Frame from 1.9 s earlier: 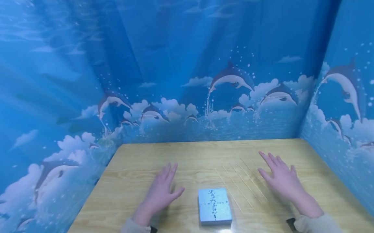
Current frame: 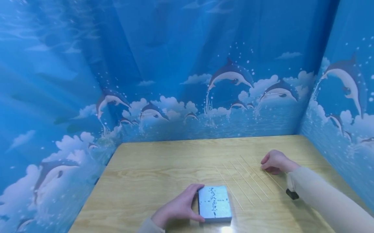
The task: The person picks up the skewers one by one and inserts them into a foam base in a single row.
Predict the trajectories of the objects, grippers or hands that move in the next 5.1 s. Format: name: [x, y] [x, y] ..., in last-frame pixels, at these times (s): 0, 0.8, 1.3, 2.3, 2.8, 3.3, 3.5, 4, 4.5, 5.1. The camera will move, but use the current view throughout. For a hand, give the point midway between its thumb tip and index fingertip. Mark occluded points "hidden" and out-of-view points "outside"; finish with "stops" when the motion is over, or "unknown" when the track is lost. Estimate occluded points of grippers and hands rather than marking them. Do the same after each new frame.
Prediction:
thin bamboo skewer: [268, 173] [266, 173] [266, 172] [245, 145] [223, 162] [203, 177] [200, 180] [197, 183] stops
right hand: [262, 167] [262, 169] [262, 166] [245, 146] [221, 160] [202, 175] [199, 178] [196, 182] stops

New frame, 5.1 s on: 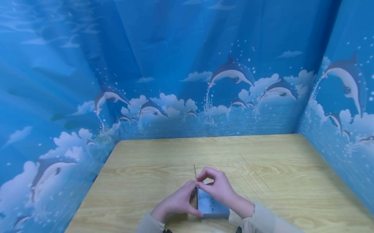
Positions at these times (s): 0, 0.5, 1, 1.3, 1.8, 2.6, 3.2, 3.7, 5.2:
right hand: [196, 182] [196, 182] [203, 174] [216, 164] [235, 153] [251, 159] [253, 162] [251, 165] [252, 170]

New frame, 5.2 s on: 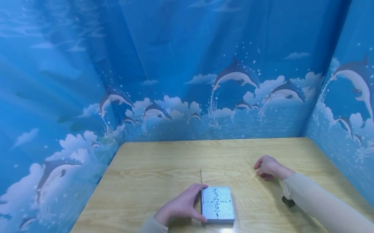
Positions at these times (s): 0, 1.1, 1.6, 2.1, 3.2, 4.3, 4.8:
thin bamboo skewer: [259, 179] [263, 179] [258, 179] [251, 178] [231, 170] [213, 179] [207, 182]
right hand: [258, 174] [255, 166] [248, 165] [240, 164] [229, 165] [213, 177] [207, 183]

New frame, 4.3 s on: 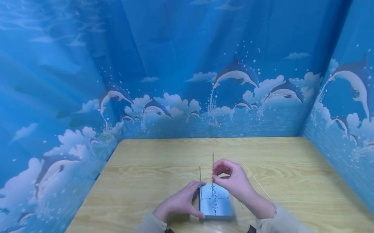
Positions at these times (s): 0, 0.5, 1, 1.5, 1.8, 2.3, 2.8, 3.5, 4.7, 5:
thin bamboo skewer: [213, 176] [206, 179] [204, 180] stops
right hand: [212, 175] [206, 180] [204, 181] [204, 182] [204, 183] [205, 184] [205, 184] [204, 184] [240, 161] [247, 161]

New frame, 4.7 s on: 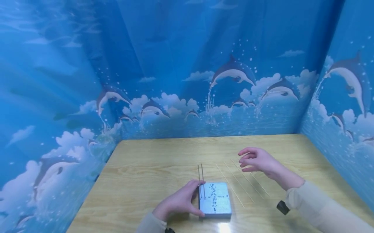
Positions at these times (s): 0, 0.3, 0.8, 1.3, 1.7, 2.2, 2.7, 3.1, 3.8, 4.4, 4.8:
thin bamboo skewer: [254, 178] [254, 178] [254, 178] [254, 178] [254, 178] [254, 177] [253, 178] [253, 175] [247, 169] [239, 170] [231, 167]
right hand: [238, 159] [245, 159] [249, 164] [249, 167] [248, 169] [248, 170] [249, 171] [249, 170] [243, 161] [236, 161] [230, 162]

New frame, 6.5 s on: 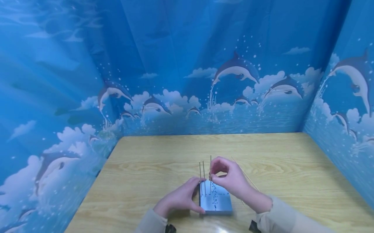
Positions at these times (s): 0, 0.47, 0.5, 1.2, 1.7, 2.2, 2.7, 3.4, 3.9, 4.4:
right hand: [210, 174] [209, 175] [209, 175] [208, 178] [208, 177] [208, 178] [208, 178] [209, 178] [216, 173] [230, 164]

